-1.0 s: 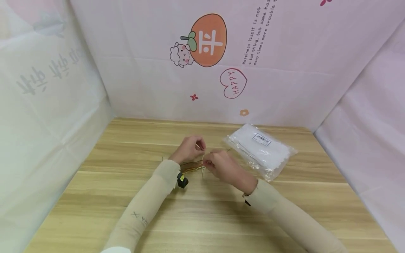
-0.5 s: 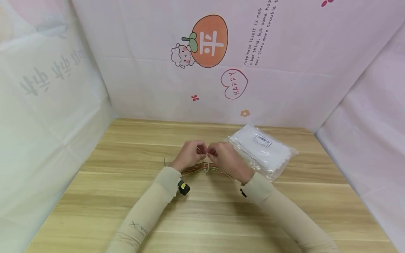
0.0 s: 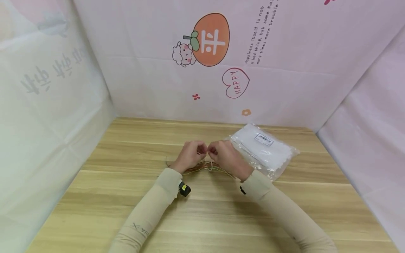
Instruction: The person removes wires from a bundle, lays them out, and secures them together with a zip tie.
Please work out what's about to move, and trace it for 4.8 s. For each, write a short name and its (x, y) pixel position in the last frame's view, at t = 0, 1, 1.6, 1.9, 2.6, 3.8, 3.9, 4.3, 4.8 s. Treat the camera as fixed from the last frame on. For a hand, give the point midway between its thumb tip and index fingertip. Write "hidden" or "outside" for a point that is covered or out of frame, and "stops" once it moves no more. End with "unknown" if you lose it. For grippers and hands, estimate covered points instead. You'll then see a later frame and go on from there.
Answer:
bundle of colored wires: (209, 165) (209, 165) (209, 165) (209, 165) (211, 165) (213, 166) (213, 168) (210, 165) (206, 157)
white zip tie: (211, 164) (211, 164) (207, 163) (208, 163) (209, 155) (212, 148) (212, 148) (209, 147) (202, 137)
left hand: (210, 154) (212, 152) (213, 152) (214, 153) (211, 158) (213, 164) (213, 167) (211, 167) (206, 160)
right hand: (212, 152) (211, 153) (211, 153) (214, 154) (217, 146) (219, 129) (219, 128) (221, 129) (214, 154)

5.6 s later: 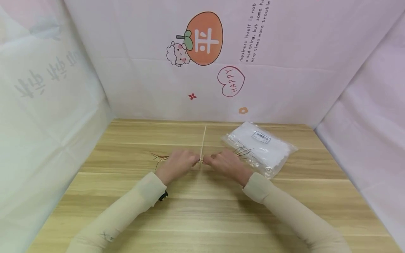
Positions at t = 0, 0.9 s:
left hand: (198, 162) (176, 167)
right hand: (211, 163) (230, 165)

